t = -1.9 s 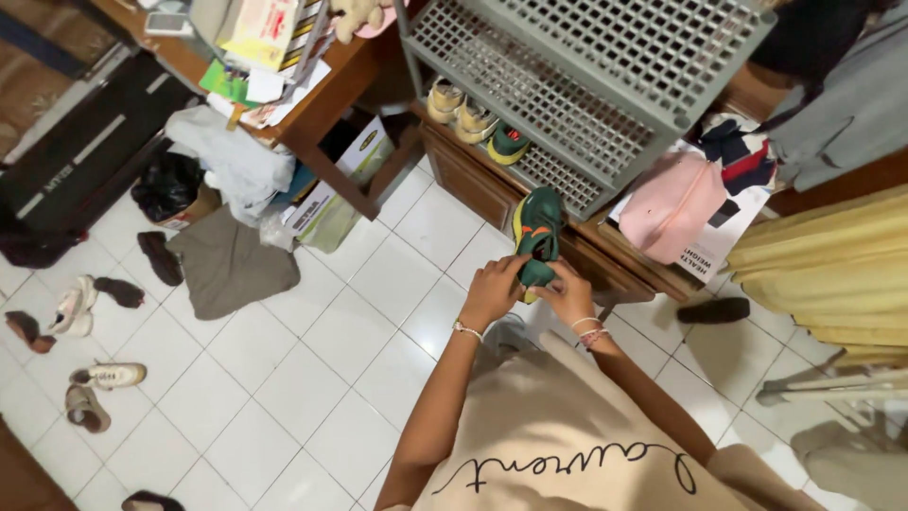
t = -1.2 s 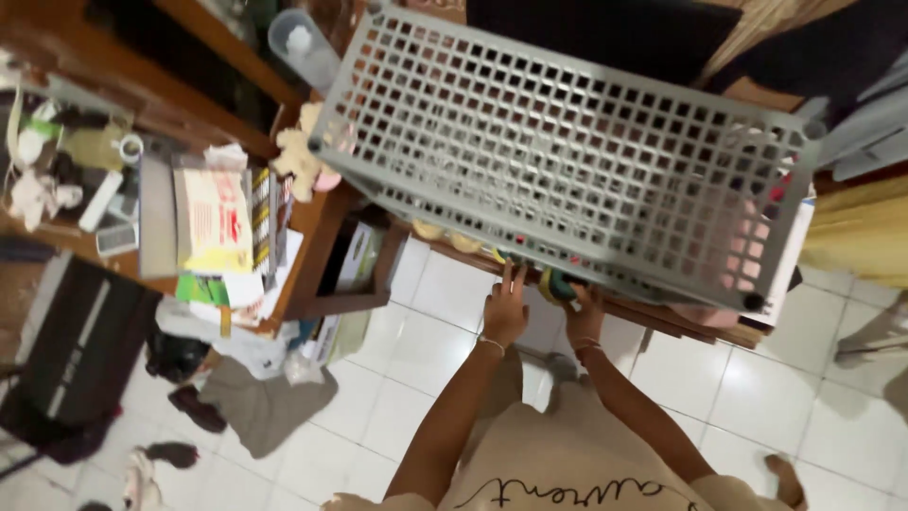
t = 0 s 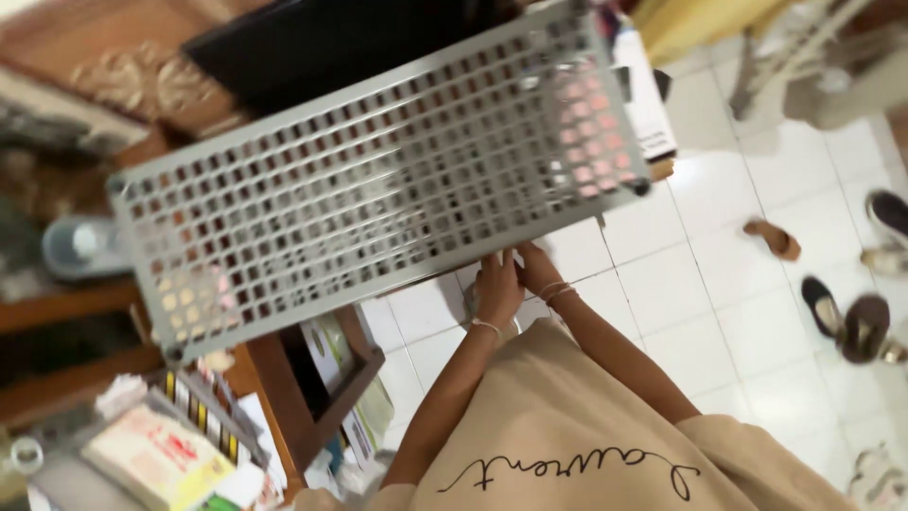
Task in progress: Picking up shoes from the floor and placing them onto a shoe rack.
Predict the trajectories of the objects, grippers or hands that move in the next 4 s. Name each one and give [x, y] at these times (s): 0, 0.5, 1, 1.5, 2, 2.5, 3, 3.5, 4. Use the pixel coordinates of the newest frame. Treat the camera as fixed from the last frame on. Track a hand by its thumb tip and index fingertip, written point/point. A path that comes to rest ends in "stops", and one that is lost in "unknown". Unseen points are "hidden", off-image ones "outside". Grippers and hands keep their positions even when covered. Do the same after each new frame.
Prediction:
brown loafer: [863, 328] [863, 328] [863, 328] [863, 328] [863, 328] [863, 328] [863, 328] outside outside
left hand: [521, 282]/[511, 249] [663, 321]/[662, 279] [906, 484]/outside outside outside outside outside outside outside
right hand: [510, 263]/[508, 238] [723, 353]/[747, 340] outside outside outside outside outside outside outside

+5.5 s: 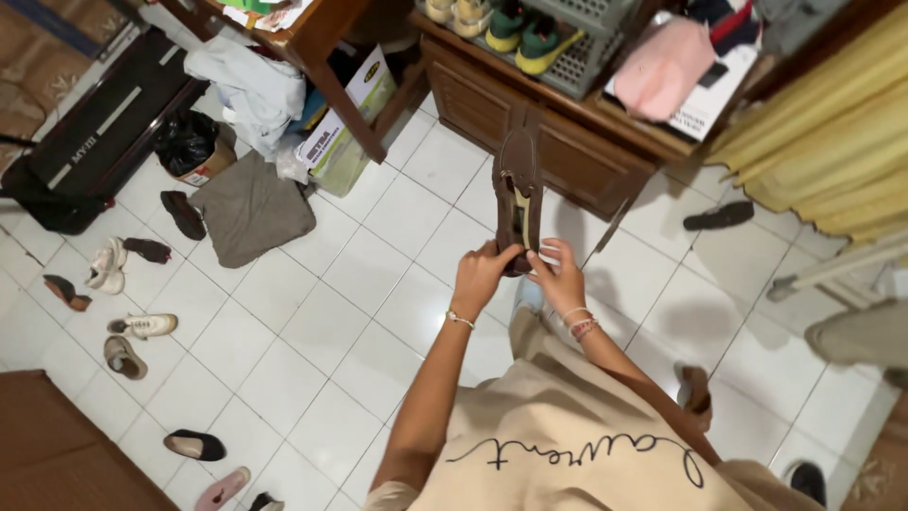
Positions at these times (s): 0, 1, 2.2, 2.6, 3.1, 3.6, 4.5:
brown loafer: [518, 192] [541, 108] [561, 106] [542, 67] [542, 67] hidden hidden
left hand: [502, 260]/[516, 247] [511, 129]/[532, 115] [549, 123]/[574, 93] [518, 109]/[513, 70] [389, 121]/[349, 111] [253, 285]/[212, 311] [98, 279]/[72, 285]
right hand: [528, 256]/[532, 245] [535, 136]/[529, 143] [576, 120]/[570, 125] [547, 117]/[543, 132] [435, 82]/[427, 93] [262, 210]/[259, 222] [103, 186]/[102, 194]

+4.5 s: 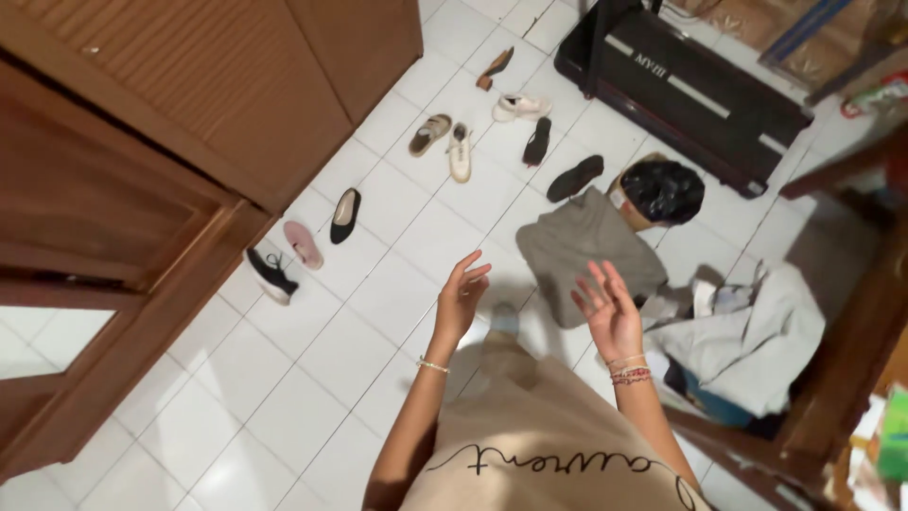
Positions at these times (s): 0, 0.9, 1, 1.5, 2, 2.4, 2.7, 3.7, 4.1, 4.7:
brown loafer: [575, 177] [575, 177] [575, 177] [575, 177] [575, 177] [575, 177] [556, 144] [578, 114] [583, 148] [515, 279]
left hand: [488, 279]/[480, 250] [523, 91]/[515, 79] [526, 66]/[521, 55] [553, 3]/[553, 12] [562, 47]/[564, 69] [570, 74]/[568, 88] [563, 77]/[559, 87] [603, 37]/[624, 39] [595, 59]/[617, 71] [491, 208]/[504, 229]
right hand: [617, 280]/[606, 258] [624, 85]/[613, 85] [630, 78]/[615, 76] [650, 79]/[644, 89] [603, 119]/[599, 124] [584, 118]/[595, 119] [572, 102]/[597, 106] [595, 81]/[619, 62] [570, 135]/[612, 119] [465, 244]/[488, 275]

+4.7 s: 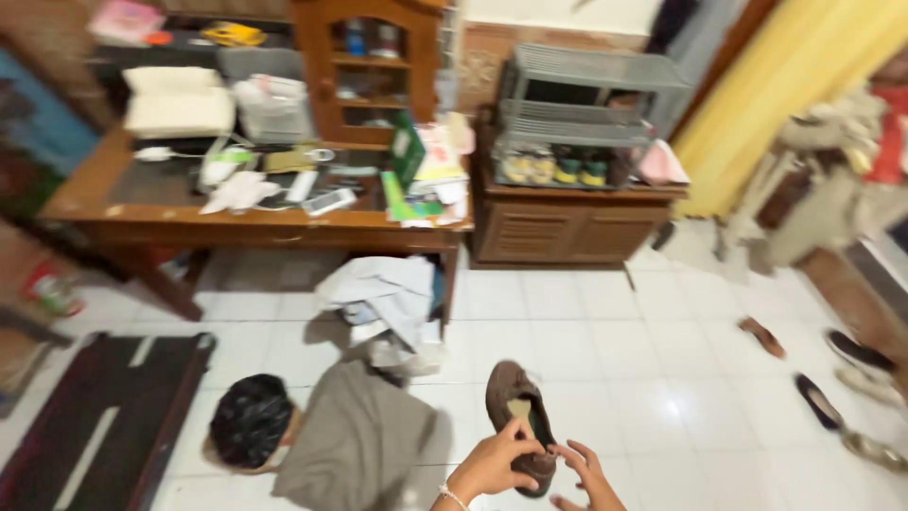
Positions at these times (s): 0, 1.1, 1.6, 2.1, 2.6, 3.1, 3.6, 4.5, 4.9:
brown loafer: [519, 423] [613, 220] [650, 171] [652, 146] [640, 133] [641, 129] [650, 118] hidden hidden
left hand: [534, 494]/[540, 458] [646, 236]/[654, 218] [668, 177]/[661, 155] [659, 172]/[646, 156] [650, 159]/[634, 139] [644, 162]/[631, 141] [646, 160]/[627, 142] [662, 148]/[658, 138] [731, 132]/[734, 119]
right hand: [555, 500]/[554, 446] [629, 245]/[650, 228] [663, 187]/[686, 174] [664, 162]/[678, 153] [640, 144]/[652, 136] [634, 139]/[645, 129] [633, 138]/[645, 127] [657, 147]/[658, 137] [758, 181]/[768, 187]

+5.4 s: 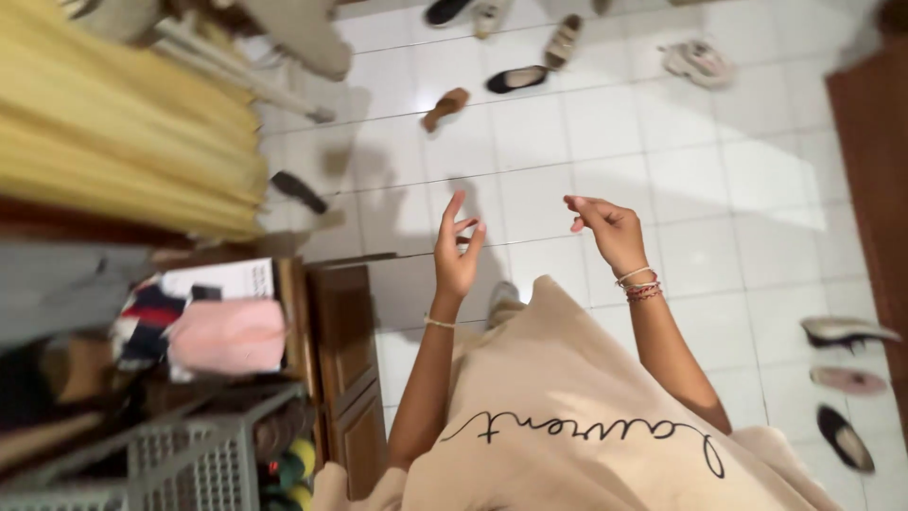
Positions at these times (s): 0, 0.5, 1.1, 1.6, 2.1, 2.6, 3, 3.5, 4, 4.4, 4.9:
black sneaker with white sole: [445, 10] [445, 10] [445, 10] [445, 10] [445, 10] [445, 10] [497, 3] [511, 2] [481, 23] [435, 37] [427, 170]
left hand: [481, 226]/[458, 191] [533, 148]/[512, 107] [486, 50]/[466, 16] outside outside outside outside outside [504, 7]/outside [507, 19]/outside [521, 130]/[505, 134]
right hand: [577, 203]/[571, 221] [627, 166]/[628, 172] [577, 35]/[579, 59] outside outside outside outside outside [507, 4]/outside [513, 37]/[487, 11] [518, 126]/[495, 126]

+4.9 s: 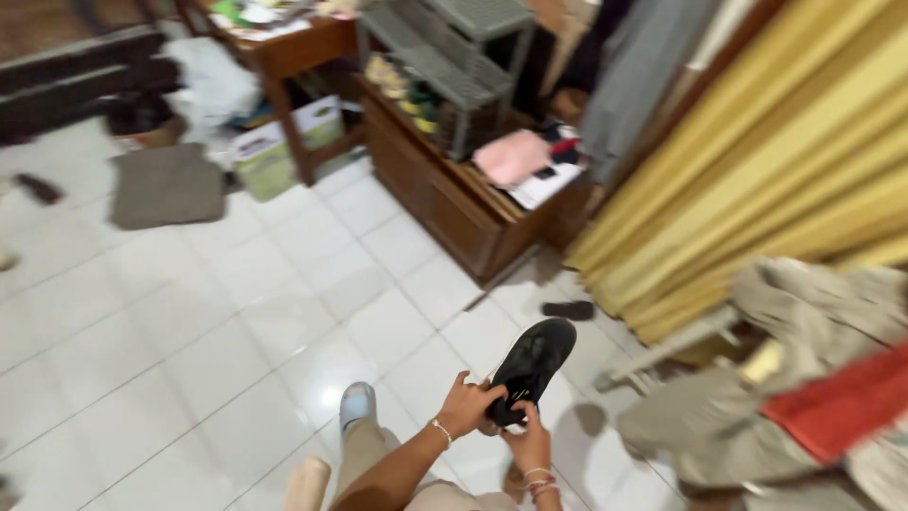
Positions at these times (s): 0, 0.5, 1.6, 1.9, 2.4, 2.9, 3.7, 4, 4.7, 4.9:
black sneaker with white sole: [529, 369] [385, 291] [384, 106] [386, 85] [395, 78] [394, 70] [386, 51] [386, 51] [386, 51] hidden
left hand: [495, 419]/[502, 397] [342, 326]/[342, 296] [346, 116]/[350, 86] [345, 84]/[353, 53] [359, 51]/[367, 23] [367, 51]/[374, 22] [361, 66]/[347, 49] [293, 33]/[274, 48] [179, 130]/[162, 165] [142, 164]/[125, 201]
right hand: [500, 426]/[515, 405] [361, 332]/[368, 312] [366, 125]/[369, 110] [366, 100]/[374, 87] [378, 69]/[394, 60] [382, 67]/[393, 61] [366, 88]/[382, 61] [362, 80]/[366, 61] [255, 121]/[244, 118] [221, 149]/[207, 148]

